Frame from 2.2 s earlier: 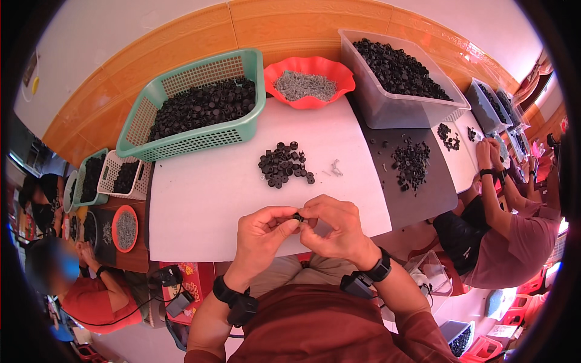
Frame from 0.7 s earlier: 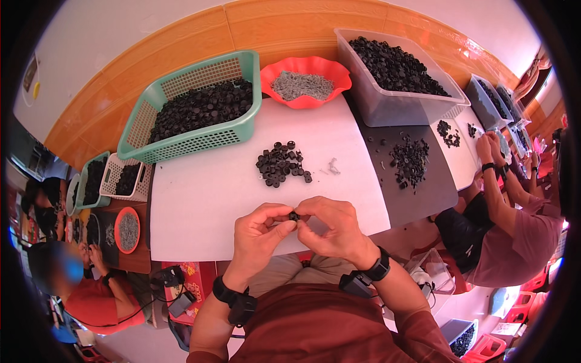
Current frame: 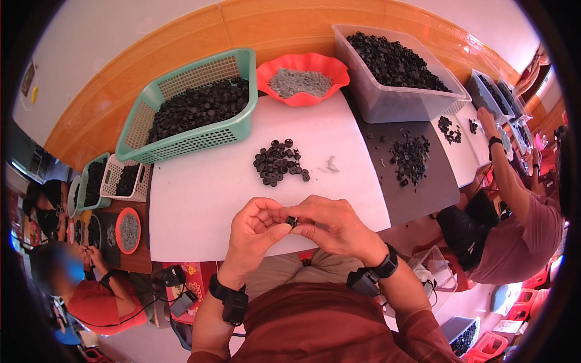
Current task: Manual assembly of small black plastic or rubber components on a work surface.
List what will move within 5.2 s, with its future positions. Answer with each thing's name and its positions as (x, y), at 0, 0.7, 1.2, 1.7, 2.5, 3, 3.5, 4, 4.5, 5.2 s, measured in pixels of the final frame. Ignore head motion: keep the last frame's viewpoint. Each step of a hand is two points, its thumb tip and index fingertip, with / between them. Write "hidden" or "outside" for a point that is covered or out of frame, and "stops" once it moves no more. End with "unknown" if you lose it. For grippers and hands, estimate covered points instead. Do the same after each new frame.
black round plastic cap: (290, 221) (295, 228) (290, 224) (292, 219) (300, 223) (302, 223) (298, 220) (289, 210) (287, 212) (293, 215)
black plastic insert with metal pin: (293, 221) (297, 228) (293, 224) (295, 219) (303, 221) (306, 222) (302, 220) (301, 212) (302, 209) (298, 214)
left hand: (286, 225)/(279, 206) (291, 231)/(282, 212) (287, 228)/(282, 209) (290, 228)/(290, 209) (298, 230)/(299, 217) (300, 230)/(299, 219) (297, 227)/(297, 215) (291, 219)/(288, 206) (289, 220)/(288, 207) (295, 221)/(296, 213)
right hand: (298, 230)/(286, 211) (298, 238)/(287, 222) (298, 234)/(284, 214) (303, 226)/(294, 210) (305, 226)/(307, 221) (305, 225)/(311, 223) (303, 223)/(310, 222) (307, 214)/(301, 209) (307, 211)/(300, 205) (304, 215)/(295, 210)

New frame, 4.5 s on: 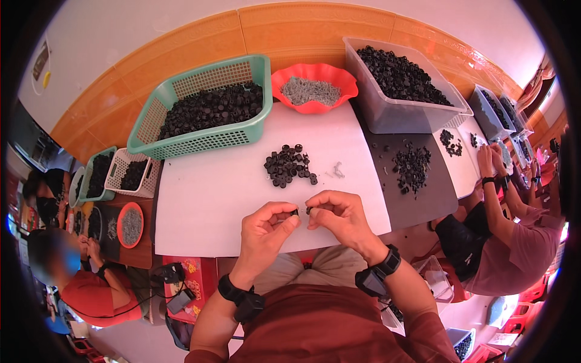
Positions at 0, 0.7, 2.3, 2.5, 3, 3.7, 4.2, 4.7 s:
left hand: (296, 220)/(295, 208) (302, 221)/(303, 214) stops

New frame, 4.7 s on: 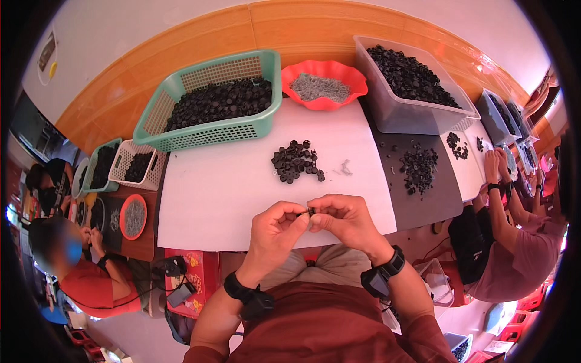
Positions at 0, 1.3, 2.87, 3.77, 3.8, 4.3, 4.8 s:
black round plastic cap: (304, 213) (310, 215) (294, 209) (282, 206) stops
left hand: (306, 216)/(307, 212) (306, 219)/(307, 214) (288, 207)/(292, 201) (275, 207)/(280, 195) stops

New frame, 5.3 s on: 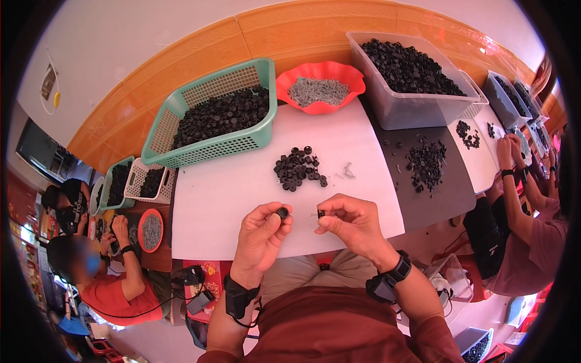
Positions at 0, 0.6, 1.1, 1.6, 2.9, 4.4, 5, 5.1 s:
black round plastic cap: (282, 212) (284, 216) (287, 218) (289, 218) (294, 219) (307, 233) stops
black plastic insert with metal pin: (321, 213) (313, 216) (297, 217) (297, 219) (298, 221) (310, 233) stops
left hand: (274, 217)/(278, 204) (274, 218)/(277, 206) (276, 220)/(279, 209) (279, 223)/(282, 211) (286, 224)/(290, 213) (301, 233)/(294, 216) stops
right hand: (321, 221)/(317, 210) (313, 222)/(308, 212) (298, 226)/(294, 213) (296, 227)/(293, 212) (300, 228)/(297, 212) (305, 244)/(295, 225) stops

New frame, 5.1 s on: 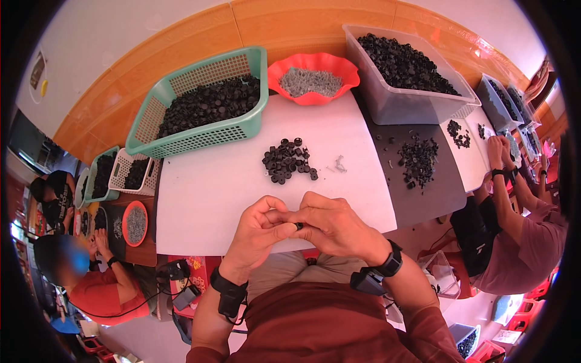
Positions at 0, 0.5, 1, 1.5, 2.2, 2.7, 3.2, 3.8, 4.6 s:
black round plastic cap: (298, 226) (300, 222) (297, 213) hidden hidden hidden hidden hidden hidden
black plastic insert with metal pin: (300, 226) (302, 222) (300, 214) hidden hidden hidden hidden hidden hidden
small black round plastic part: (314, 176) (314, 176) (314, 176) (314, 176) (314, 176) (314, 176) (315, 175) (305, 187) (289, 206)
left hand: (291, 225)/(284, 210) (293, 221)/(288, 211) (289, 212)/(286, 205) (227, 129)/(219, 122) (272, 183)/(265, 166) (278, 185)/(272, 170) (278, 184)/(273, 170) (285, 205)/(292, 201) (286, 209)/(284, 203)
right hand: (297, 238)/(286, 218) (297, 233)/(291, 217) (303, 232)/(301, 200) (308, 216)/(306, 198) (305, 214)/(303, 200) (320, 189)/(325, 174) (315, 179)/(317, 168) (293, 216)/(295, 205) (341, 172)/(332, 166)

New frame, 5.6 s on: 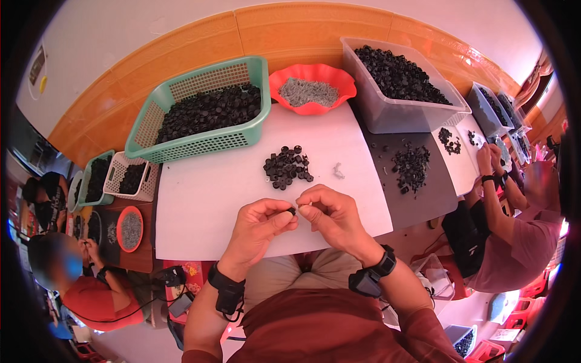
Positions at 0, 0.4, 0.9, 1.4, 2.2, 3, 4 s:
right hand: (303, 209)/(299, 206) (301, 209)/(299, 204) (304, 213)/(302, 206) (302, 220)/(299, 206) (297, 224)/(295, 203) (300, 220)/(299, 206) (302, 221)/(304, 209)

